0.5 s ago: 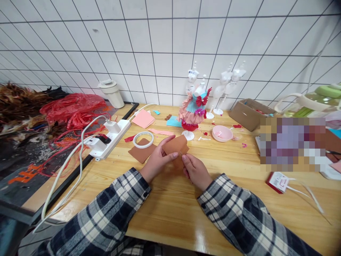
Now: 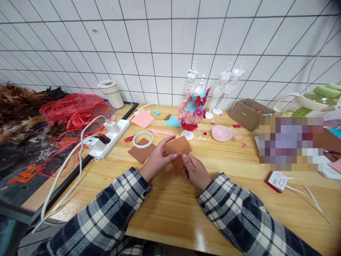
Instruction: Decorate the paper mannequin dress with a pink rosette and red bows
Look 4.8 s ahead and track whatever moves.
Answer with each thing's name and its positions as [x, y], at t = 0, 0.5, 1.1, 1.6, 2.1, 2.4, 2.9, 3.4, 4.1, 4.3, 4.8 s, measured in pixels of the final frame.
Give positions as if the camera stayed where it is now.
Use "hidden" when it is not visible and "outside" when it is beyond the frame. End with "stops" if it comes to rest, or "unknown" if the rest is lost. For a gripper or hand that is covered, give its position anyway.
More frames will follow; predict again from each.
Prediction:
brown paper sheet: [178, 149] [178, 149] [177, 151] [177, 151] [178, 152] [177, 153] [177, 154] [178, 155] [178, 157] [179, 155] [179, 154]

